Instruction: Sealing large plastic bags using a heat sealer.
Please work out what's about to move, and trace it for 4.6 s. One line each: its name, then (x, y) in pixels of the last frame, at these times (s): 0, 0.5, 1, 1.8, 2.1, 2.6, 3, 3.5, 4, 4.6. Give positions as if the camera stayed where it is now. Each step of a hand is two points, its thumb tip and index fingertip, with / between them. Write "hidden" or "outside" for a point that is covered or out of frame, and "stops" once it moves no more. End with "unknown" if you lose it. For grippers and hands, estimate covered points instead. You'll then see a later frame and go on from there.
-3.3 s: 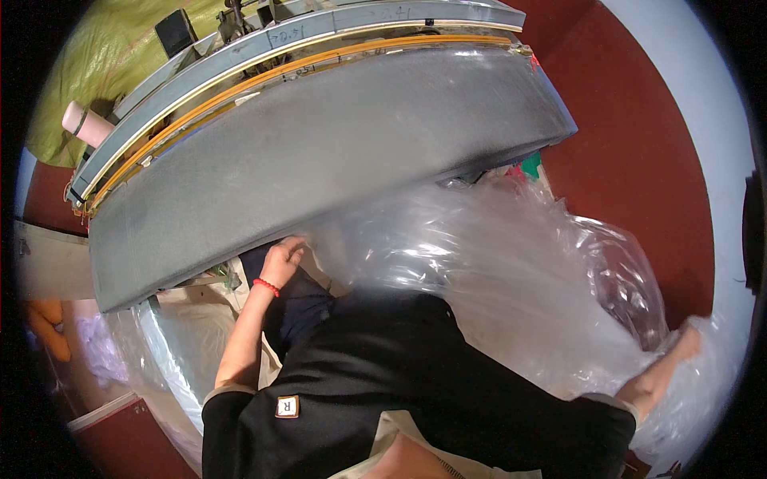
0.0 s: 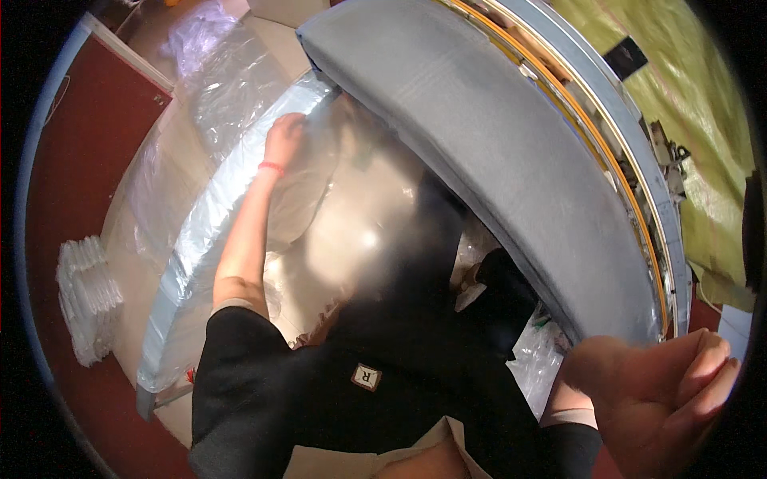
long clear plastic sheet: (234, 168) (223, 174) (224, 184) (220, 185) (209, 333) (440, 260) (484, 285) (581, 252) (642, 302) (630, 266)
left hand: (300, 127)/(303, 115) (268, 133)/(269, 130) (195, 145)/(195, 141) (139, 179)/(139, 179) (460, 241)/(477, 238) (563, 292)/(567, 272) (394, 141)/(395, 140) (435, 20)/(421, 2) (396, 19)/(384, 4) outside

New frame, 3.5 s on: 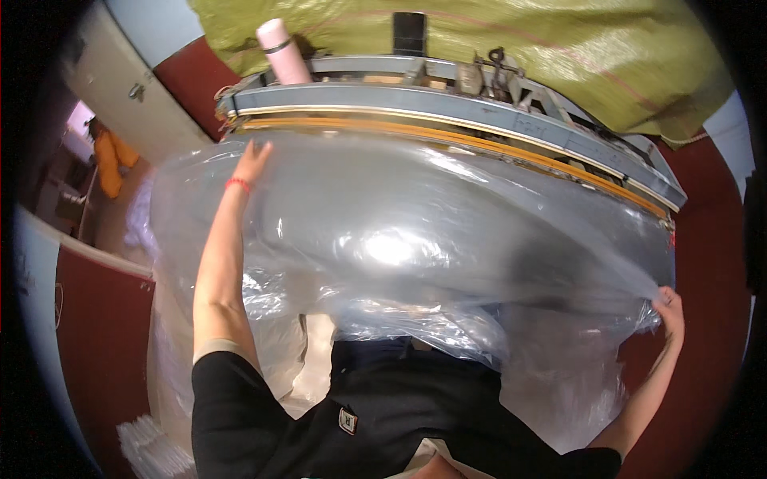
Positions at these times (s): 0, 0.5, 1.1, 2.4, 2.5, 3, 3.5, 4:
long clear plastic sheet: (413, 251) (472, 258) (452, 242) (260, 310) (262, 307) (296, 291) (289, 297) (234, 325)
left hand: (268, 141)/(257, 132) (254, 153)/(243, 145) (209, 164)/(202, 165) (186, 430)/(187, 429) (183, 416)/(184, 415) (227, 402)/(227, 408) (204, 431)/(208, 430) (123, 405)/(122, 400)
right hand: (657, 302)/(658, 299) (617, 264)/(625, 252) (639, 262)/(658, 253) (635, 212)/(650, 197) (635, 210)/(649, 195) (627, 200)/(638, 184) (630, 198)/(641, 183) (616, 193)/(624, 170)

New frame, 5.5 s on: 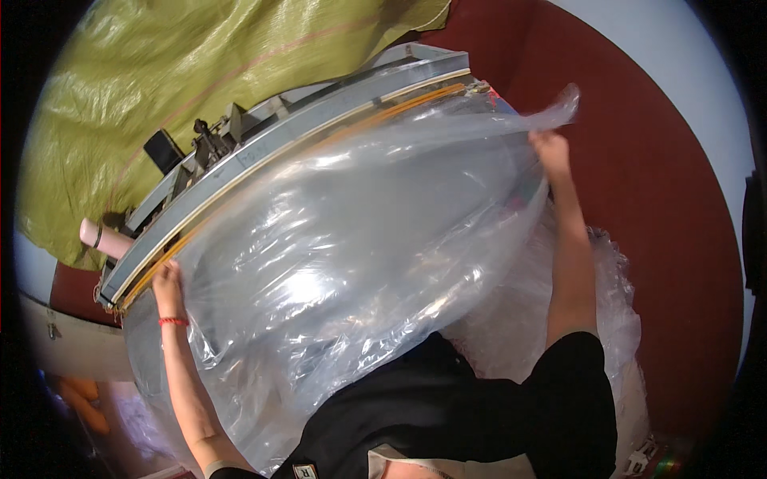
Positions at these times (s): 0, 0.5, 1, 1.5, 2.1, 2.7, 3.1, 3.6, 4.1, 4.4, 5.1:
long clear plastic sheet: (348, 263) (352, 256) (348, 238) (256, 354) (265, 334) (271, 327) (284, 301) (297, 261) (288, 270) (281, 284) (234, 362)
left hand: (173, 262)/(176, 269) (194, 283)/(196, 290) (192, 280)/(194, 286) (189, 385)/(192, 380) (172, 359)/(157, 345) (161, 319)/(155, 318) (141, 305)/(143, 308) (135, 294)/(137, 296) (129, 303)/(134, 303) (136, 301)/(139, 305) (161, 343)/(164, 346)
right hand: (536, 135)/(537, 142) (539, 201)/(543, 209) (478, 120)/(491, 120) (486, 107)/(487, 100) (508, 118)/(511, 115) (549, 107)/(552, 105) (549, 109)/(548, 109) (467, 90)/(468, 95) (473, 80)/(474, 81) (466, 79)/(465, 89) (220, 274)/(194, 243)

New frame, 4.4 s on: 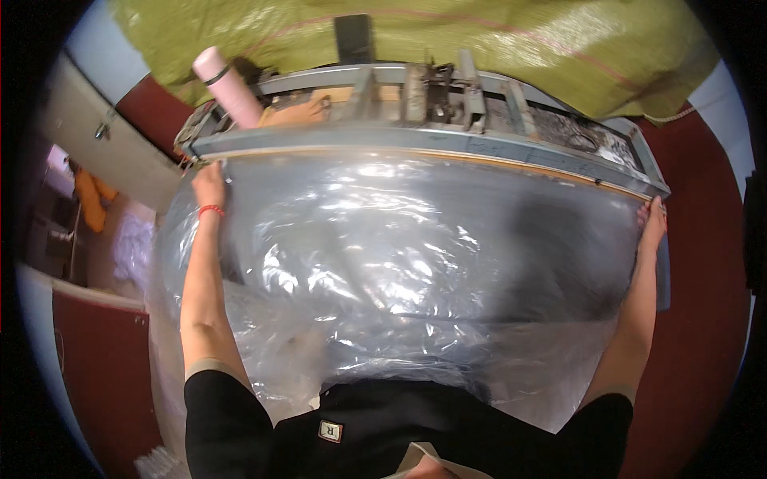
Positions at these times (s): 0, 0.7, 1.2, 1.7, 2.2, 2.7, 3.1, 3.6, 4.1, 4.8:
long clear plastic sheet: (407, 263) (317, 322) (308, 344) (329, 327) (428, 287) (442, 282) (469, 288) (510, 275) (510, 305) (358, 275)
left hand: (216, 163)/(216, 167) (234, 251)/(236, 253) (295, 337)/(292, 333) (155, 232)/(155, 227) (209, 181)/(191, 179) outside (565, 425)/(566, 428) (615, 290)/(613, 280) (441, 397)/(475, 377) (216, 256)/(205, 225)
right hand: (655, 198)/(647, 203) (370, 231)/(365, 179) (578, 217)/(580, 216) (680, 281)/(678, 278) (665, 272)/(667, 276) (661, 264)/(663, 267) (659, 260)/(661, 265) (666, 259)/(664, 261) (662, 257)/(663, 255) (659, 250)/(660, 254)

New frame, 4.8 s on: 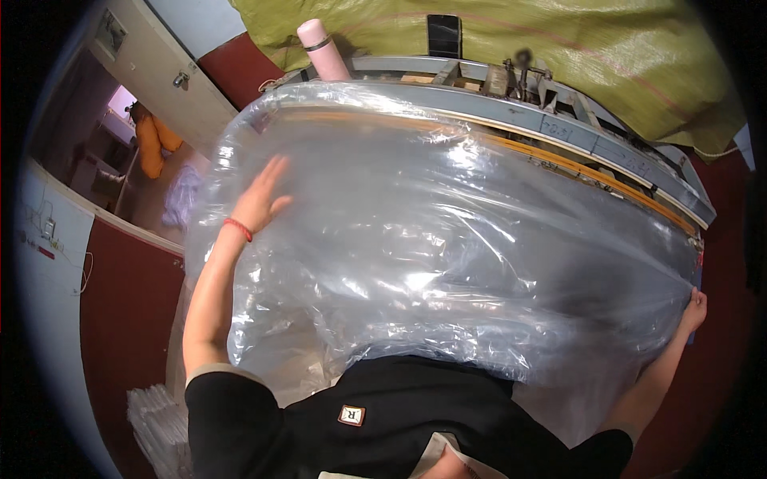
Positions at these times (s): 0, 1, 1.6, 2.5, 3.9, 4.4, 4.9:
long clear plastic sheet: (419, 239) (426, 260) (454, 263) (489, 239) (411, 288) (406, 291) (482, 271)
left hand: (288, 197)/(285, 166) (347, 189)/(343, 175) (340, 148)/(337, 147) (304, 118)/(305, 121) (331, 299)/(332, 299) (194, 163)/(195, 155) (263, 153)/(254, 148)
right hand: (697, 288)/(698, 293) (702, 295)/(702, 298) (716, 333)/(716, 328) (695, 235)/(695, 238) (579, 207)/(582, 207) (712, 345)/(711, 347) (697, 310)/(698, 316)

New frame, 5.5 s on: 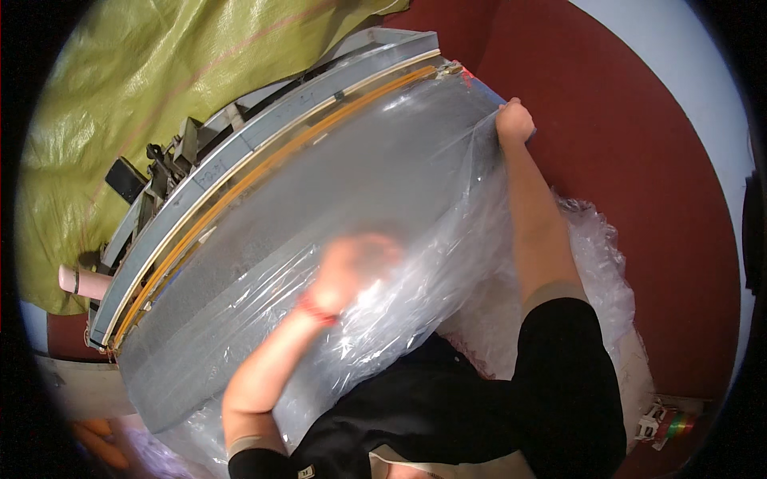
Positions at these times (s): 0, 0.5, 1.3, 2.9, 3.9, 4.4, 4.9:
long clear plastic sheet: (354, 281) (343, 288) (298, 346) (298, 316) (286, 290) (285, 318) (247, 371)
left hand: (389, 251)/(395, 248) (367, 298)/(371, 253) (187, 432)/(184, 388) (158, 328)/(161, 327) (122, 323)/(132, 324) (166, 304)/(170, 307) (182, 330)/(180, 333)
right hand: (504, 106)/(513, 108) (502, 105)/(510, 108) (512, 103)/(520, 102) (536, 81)/(532, 83) (430, 71)/(436, 71) (544, 87)/(555, 83) (201, 318)/(188, 308)

